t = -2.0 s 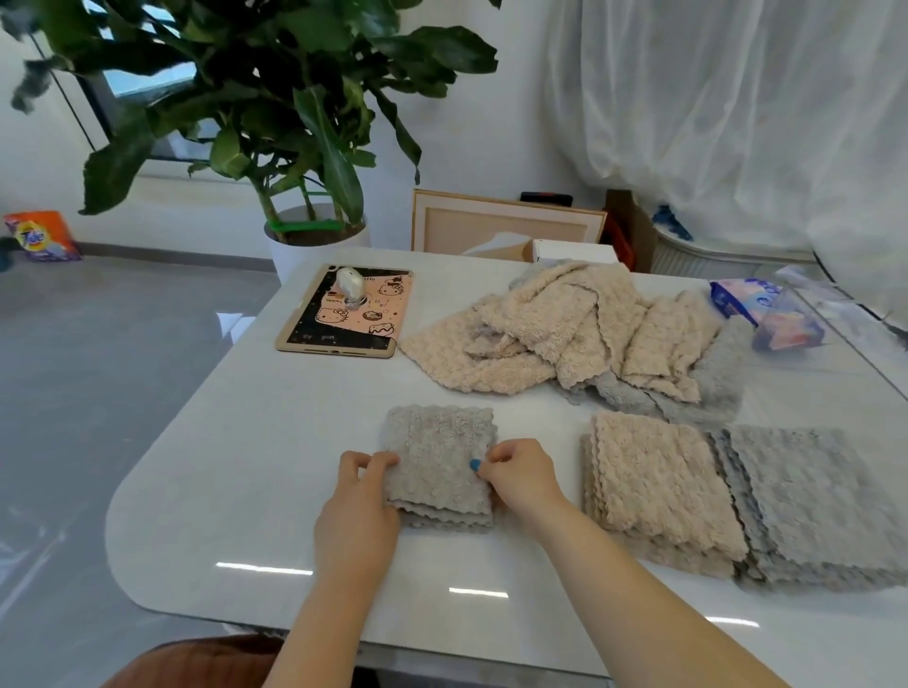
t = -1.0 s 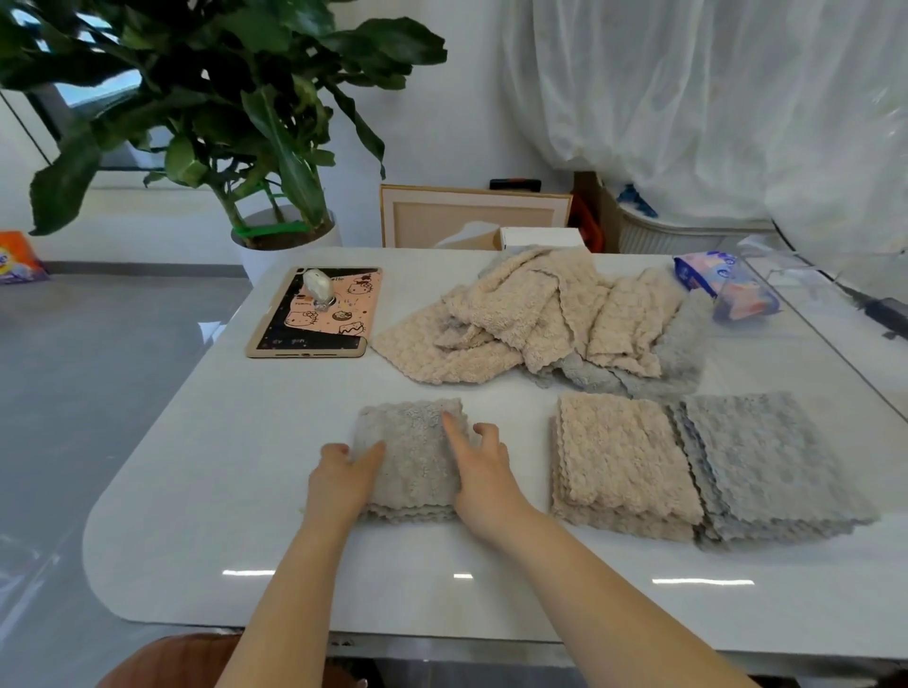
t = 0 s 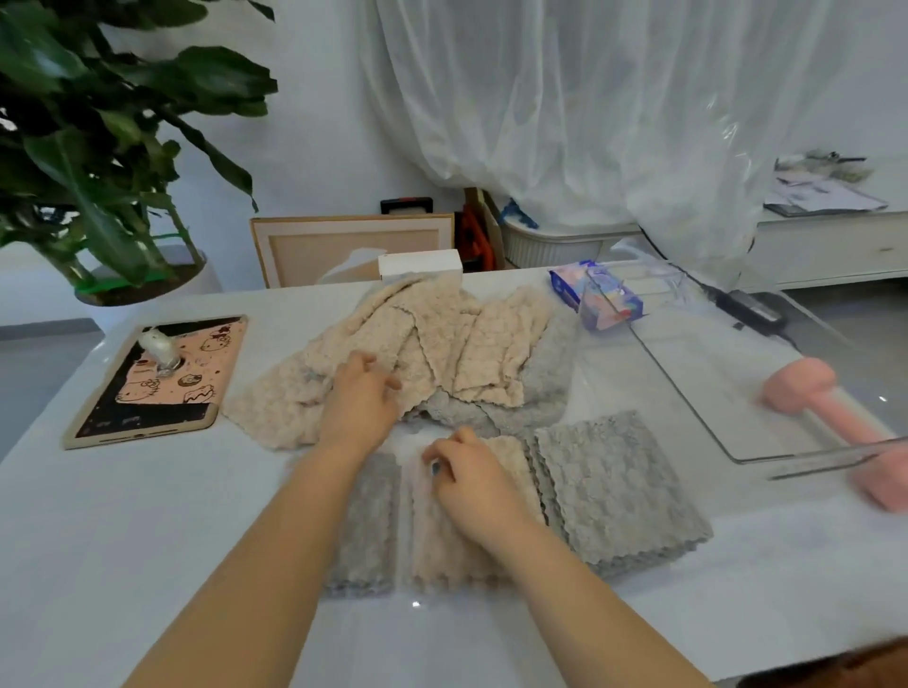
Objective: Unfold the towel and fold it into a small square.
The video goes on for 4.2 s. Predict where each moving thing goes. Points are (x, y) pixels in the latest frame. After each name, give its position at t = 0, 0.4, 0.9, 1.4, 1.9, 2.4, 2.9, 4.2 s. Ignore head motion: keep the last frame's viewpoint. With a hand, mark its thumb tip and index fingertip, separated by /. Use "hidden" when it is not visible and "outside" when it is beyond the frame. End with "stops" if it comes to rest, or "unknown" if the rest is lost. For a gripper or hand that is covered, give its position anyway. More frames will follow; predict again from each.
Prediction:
beige textured towel: (383, 345) (394, 334) (387, 370) (364, 450) (355, 434) (347, 411) (274, 432) (126, 588)
left hand: (383, 393)/(393, 385) (416, 360)/(408, 375) (430, 411)/(427, 387) (292, 548)/(331, 511) (250, 426)/(272, 422) (262, 433)/(241, 412) (79, 389)/(83, 349) outside
right hand: (444, 462)/(422, 451) (480, 480)/(454, 465) (472, 446)/(473, 408) (440, 458)/(422, 449) (426, 455)/(430, 448) (431, 440)/(455, 436) (396, 414)/(389, 388) (215, 563)/(247, 550)

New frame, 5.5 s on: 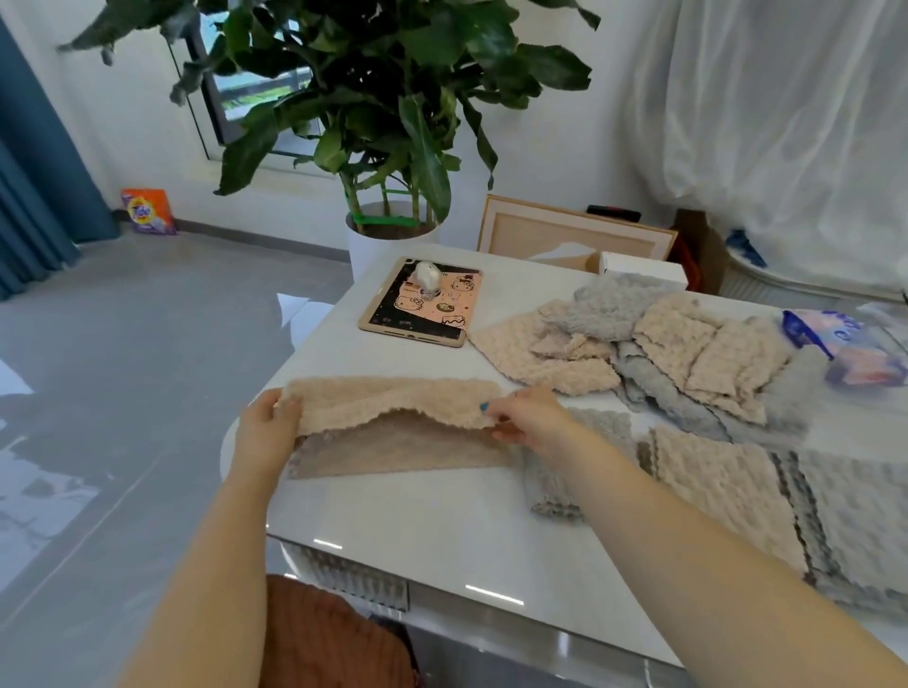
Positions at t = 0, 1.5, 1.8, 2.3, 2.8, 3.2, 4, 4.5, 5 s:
beige textured towel: (397, 421) (403, 422) (401, 422) (404, 425) (406, 426) (401, 425) (473, 410) (471, 399) (450, 411)
left hand: (292, 396)/(303, 399) (295, 385)/(307, 380) (303, 383)/(309, 379) (309, 411)/(311, 386) (388, 408)/(381, 380) (348, 421)/(293, 411) (430, 375)/(415, 387) (483, 447)/(437, 376) (402, 432)/(404, 391)
right hand: (483, 413)/(497, 411) (497, 394)/(491, 381) (487, 408)/(480, 393) (486, 430)/(488, 403) (433, 418)/(435, 384) (462, 419)/(479, 399) (529, 355)/(511, 387) (494, 386)/(492, 381) (489, 436)/(487, 433)

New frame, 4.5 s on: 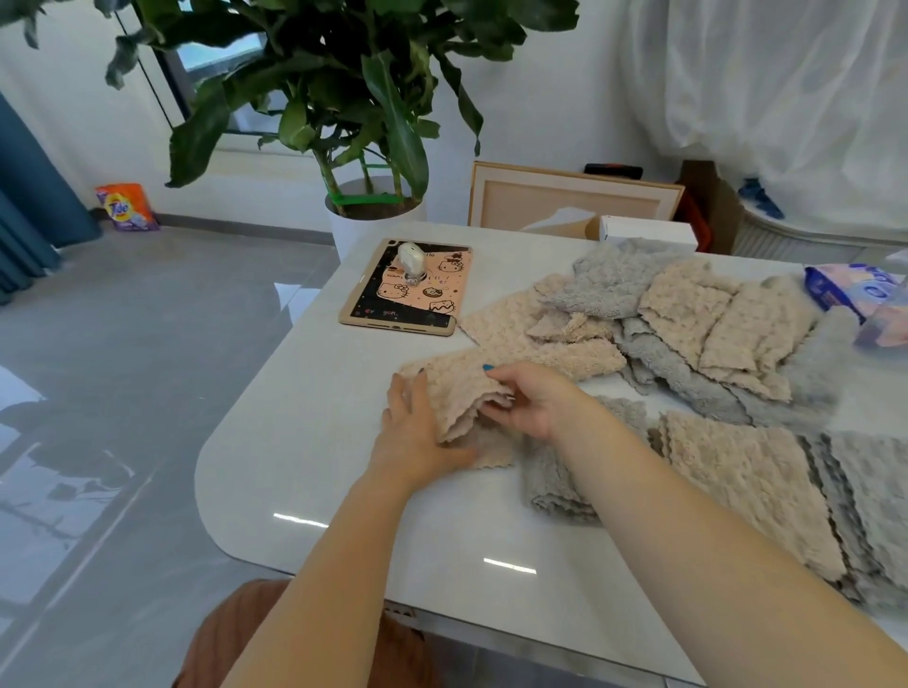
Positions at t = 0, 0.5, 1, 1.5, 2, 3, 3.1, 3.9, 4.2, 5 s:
beige textured towel: (461, 397) (439, 412) (445, 419) (591, 405) (840, 448) (794, 459) (792, 467) (756, 472) (787, 492) (780, 477)
left hand: (477, 449)/(423, 373) (387, 439)/(387, 393) (432, 409)/(427, 412) (530, 411)/(542, 369) (801, 389)/(775, 385) (737, 425)/(716, 389) (730, 427)/(723, 391) (731, 468)/(684, 415) (727, 474)/(688, 425) (721, 437)/(710, 416)
right hand: (486, 382)/(482, 376) (483, 436)/(482, 431) (479, 432)/(500, 415) (606, 445)/(573, 417) (848, 428)/(835, 392) (835, 494)/(796, 438) (836, 495)/(793, 431) (773, 482)/(760, 441) (818, 438)/(799, 445) (774, 414)/(744, 408)

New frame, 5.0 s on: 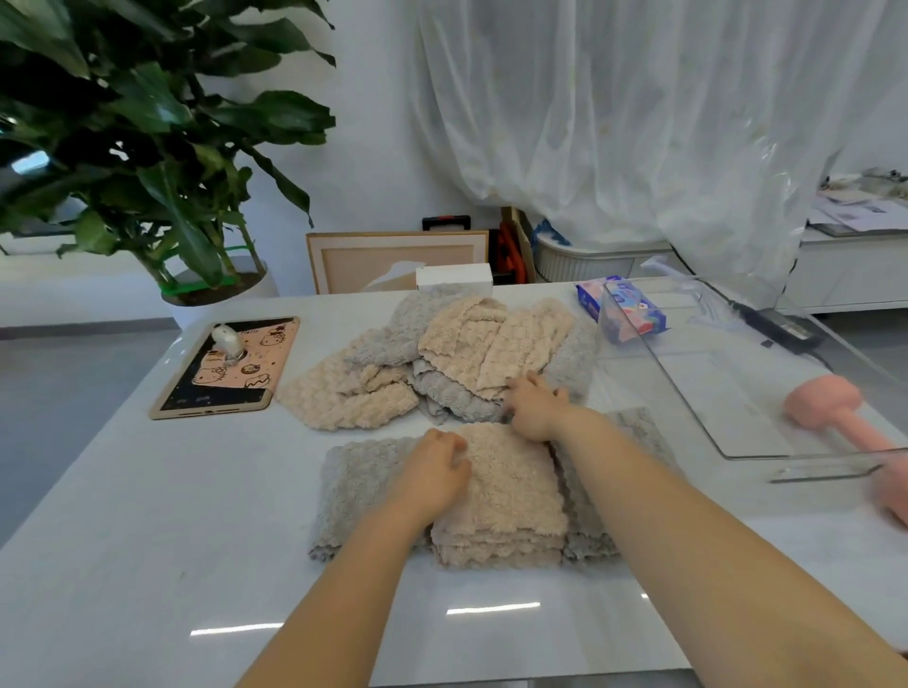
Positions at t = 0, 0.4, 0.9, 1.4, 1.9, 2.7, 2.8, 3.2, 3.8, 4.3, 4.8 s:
beige textured towel: (518, 345) (514, 343) (526, 356) (516, 306) (470, 338) (243, 529) (236, 542) (250, 522) (217, 517) (189, 535) (206, 524)
left hand: (465, 452)/(465, 435) (471, 436)/(475, 434) (514, 392)/(492, 387) (510, 265)/(511, 270) (381, 307)/(392, 305) (112, 606)/(118, 619) (97, 619)/(100, 635) (115, 525)/(122, 532) (107, 518)/(95, 520) (110, 544)/(105, 545) (94, 549)/(84, 553)
right hand: (523, 419)/(511, 418) (535, 384)/(526, 391) (555, 432)/(538, 437) (520, 341)/(556, 319) (552, 325)/(539, 331) (335, 507)/(335, 504) (331, 524)/(334, 519) (316, 442)/(321, 452) (275, 461)/(274, 463) (230, 513)/(237, 499) (287, 454)/(283, 447)

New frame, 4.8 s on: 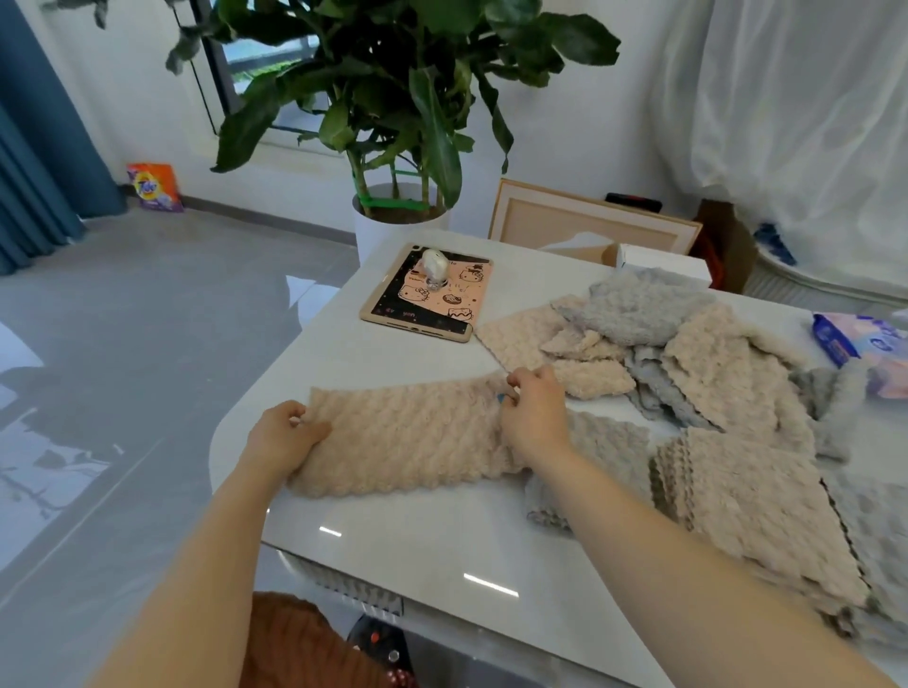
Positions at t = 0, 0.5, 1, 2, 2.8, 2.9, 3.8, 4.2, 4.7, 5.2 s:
beige textured towel: (409, 436) (407, 426) (392, 431) (478, 435) (458, 413) (451, 408) (441, 398) (418, 406) (416, 410) (419, 413)
left hand: (325, 423)/(316, 424) (308, 398)/(290, 408) (321, 444)/(281, 456) (498, 390)/(495, 393) (427, 436)/(413, 399) (408, 437)/(390, 425) (404, 418)/(408, 416) (365, 436)/(358, 449) (346, 385)/(352, 387) (396, 376)/(378, 380)
right hand: (510, 398)/(503, 389) (491, 383)/(502, 369) (492, 424)/(487, 400) (523, 391)/(502, 426) (496, 407)/(496, 426) (482, 393)/(482, 408) (464, 413)/(459, 384) (457, 425)/(462, 428) (455, 424)/(455, 399) (449, 429)/(463, 399)

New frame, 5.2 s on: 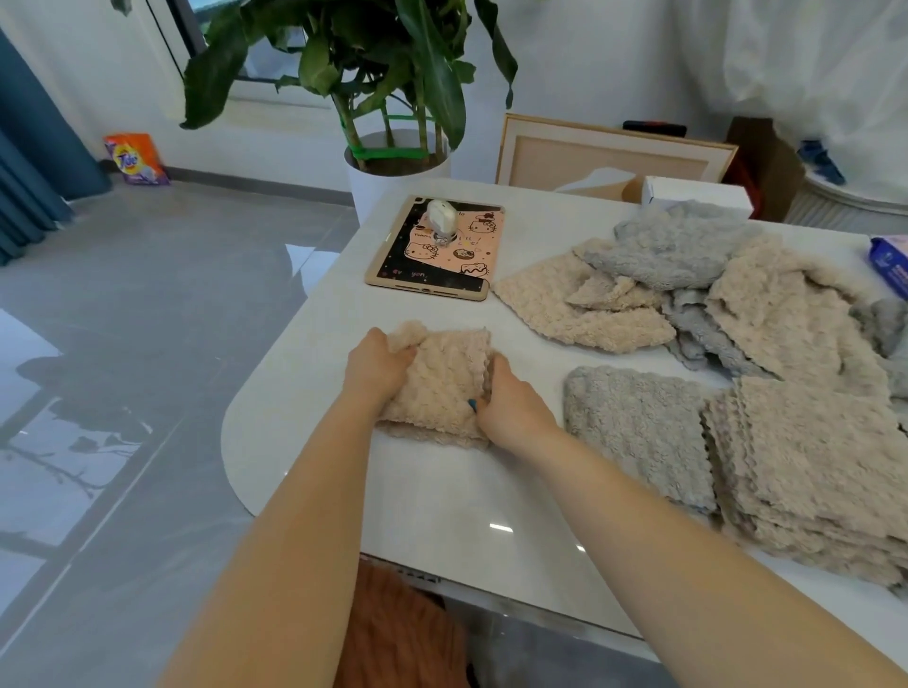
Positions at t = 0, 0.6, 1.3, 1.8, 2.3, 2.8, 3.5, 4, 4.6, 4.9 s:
beige textured towel: (440, 383) (476, 365) (641, 399) (878, 411) (828, 437) (804, 450) (800, 463) (778, 444) stops
left hand: (411, 344)/(392, 349) (482, 336)/(486, 334) (598, 347)/(568, 364) outside/(842, 346) (785, 387)/(748, 369) (747, 406)/(748, 357) (771, 425)/(734, 385) (766, 322)/(756, 315) (685, 300)/(674, 281) (674, 312)/(672, 309)
right hand: (474, 397)/(486, 364) (516, 328)/(486, 350) (700, 397)/(728, 351) outside (900, 440)/outside (876, 452)/(874, 393) (876, 449)/(844, 402) (890, 462)/(819, 408) (831, 453)/(802, 404) (812, 459)/(801, 407)

